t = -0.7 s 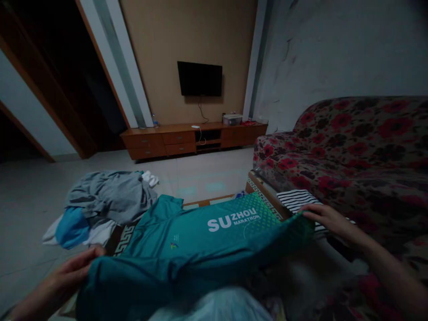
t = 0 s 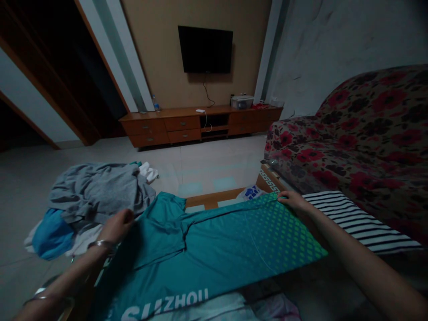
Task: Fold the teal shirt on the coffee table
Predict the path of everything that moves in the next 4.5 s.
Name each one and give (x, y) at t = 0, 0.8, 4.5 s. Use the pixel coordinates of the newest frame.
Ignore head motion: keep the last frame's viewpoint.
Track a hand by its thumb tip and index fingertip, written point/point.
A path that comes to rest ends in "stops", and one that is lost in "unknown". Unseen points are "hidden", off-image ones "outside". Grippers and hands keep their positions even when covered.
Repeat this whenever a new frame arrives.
teal Suzhou Marathon T-shirt: (211, 252) (215, 247) (207, 225)
left hand: (137, 218)/(136, 221) (186, 216)/(186, 220) (179, 191)/(183, 185)
right hand: (277, 200)/(277, 201) (281, 199)/(280, 199) (265, 178)/(263, 179)

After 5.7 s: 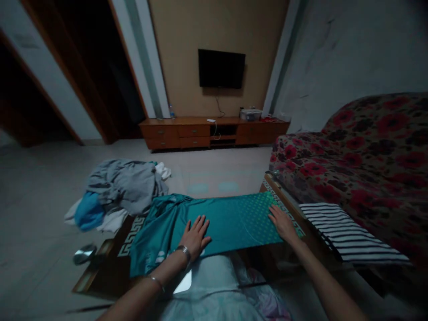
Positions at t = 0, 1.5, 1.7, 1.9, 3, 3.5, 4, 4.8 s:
teal Suzhou Marathon T-shirt: (217, 225) (213, 244) (212, 243) (212, 242) (185, 246) (182, 248) (184, 247) (184, 253)
left hand: (209, 237)/(209, 222) (131, 263)/(124, 252) (121, 258)/(109, 251) (122, 259)/(113, 247) (163, 265)/(155, 248) (154, 250)/(149, 238) (163, 254)/(160, 243) (153, 251)/(160, 236)
right hand: (269, 216)/(267, 209) (267, 233)/(264, 221) (267, 234)/(264, 222) (265, 232)/(263, 221) (155, 200)/(157, 200) (152, 205)/(150, 203) (150, 211)/(153, 211) (155, 245)/(151, 237)

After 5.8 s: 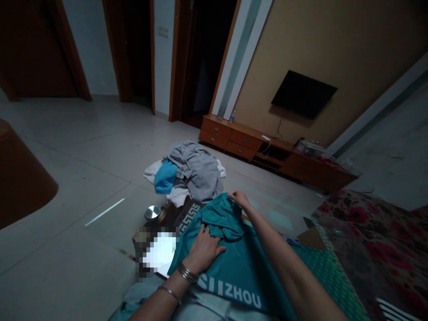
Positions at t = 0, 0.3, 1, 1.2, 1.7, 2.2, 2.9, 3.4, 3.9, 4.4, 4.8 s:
left hand: (226, 249)/(220, 242) (225, 248)/(221, 240) (225, 248)/(221, 239) (226, 248)/(222, 238) (225, 247)/(221, 241) (226, 248)/(220, 241) (225, 246)/(225, 229) (225, 246)/(227, 229) (225, 246)/(228, 231) stops
right hand: (229, 196)/(232, 200) (225, 189)/(227, 191) (241, 212)/(240, 211) (241, 209)/(242, 209) (247, 209)/(246, 208) (236, 215)/(233, 214) (231, 203)/(229, 202) (229, 190)/(231, 196) (241, 208)/(243, 205) (237, 205)/(241, 204) (225, 198)/(227, 196)

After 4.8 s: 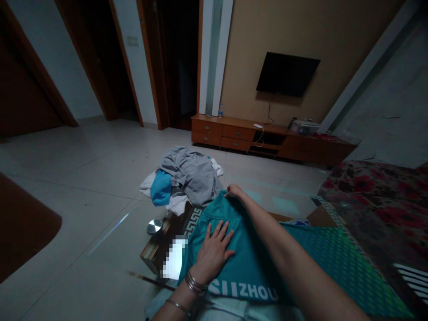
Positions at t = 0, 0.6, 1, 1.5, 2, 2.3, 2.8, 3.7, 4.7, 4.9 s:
teal Suzhou Marathon T-shirt: (257, 254) (261, 253) (272, 257) (290, 263) (292, 265) (291, 263) (301, 266) (307, 269) (285, 260) (289, 261)
left hand: (236, 253)/(236, 232) (221, 249)/(222, 230) (217, 237)/(218, 226) (209, 248)/(210, 236) (199, 232)/(209, 219) (202, 233)/(210, 231) (241, 272)/(239, 267) (230, 267)/(241, 265) (197, 224)/(204, 223) (195, 224)/(202, 224)
right hand: (225, 196)/(227, 194) (223, 191)/(225, 191) (230, 192)/(231, 189) (242, 282)/(237, 284) (258, 229)/(255, 228) (260, 223)/(254, 218) (254, 240)/(253, 231) (267, 247)/(256, 240) (252, 232)/(250, 220) (256, 233)/(254, 221)

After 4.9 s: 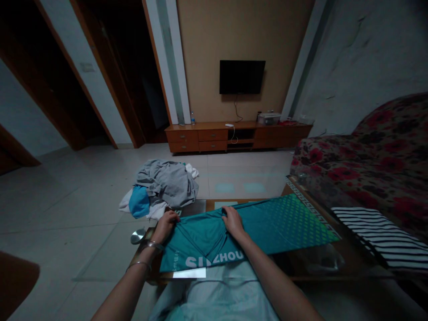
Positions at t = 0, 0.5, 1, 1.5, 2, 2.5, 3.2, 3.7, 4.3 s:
teal Suzhou Marathon T-shirt: (251, 230) (249, 229) (242, 224) (245, 225) (241, 225) (239, 228) (244, 234) (250, 235) (252, 235)
left hand: (172, 224)/(179, 222) (184, 226)/(195, 221) (187, 224)/(196, 220) (208, 238)/(213, 228) (176, 244)/(176, 232) (164, 247)/(171, 232) (231, 228)/(229, 215) (227, 230)/(225, 230) (194, 231)/(184, 222)
right hand: (224, 216)/(223, 208) (224, 207)/(221, 203) (222, 206)/(219, 201) (244, 200)/(239, 196) (312, 216)/(318, 219) (317, 218)/(324, 222) (228, 213)/(223, 213) (225, 209)/(223, 209) (215, 220)/(212, 210)

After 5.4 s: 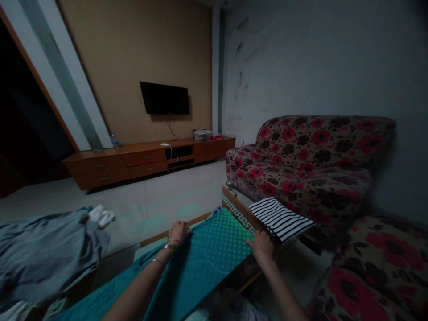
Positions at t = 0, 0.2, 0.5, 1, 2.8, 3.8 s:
teal Suzhou Marathon T-shirt: (187, 266) (196, 257) (205, 253) (208, 251) outside outside
left hand: (189, 231)/(187, 226) (214, 218)/(211, 213) (226, 210)/(222, 209) (234, 200)/(231, 200) unknown
right hand: (250, 239)/(257, 236) (250, 237)/(254, 234) (250, 237)/(253, 234) (258, 227)/(258, 224) outside (171, 275)/(175, 269)

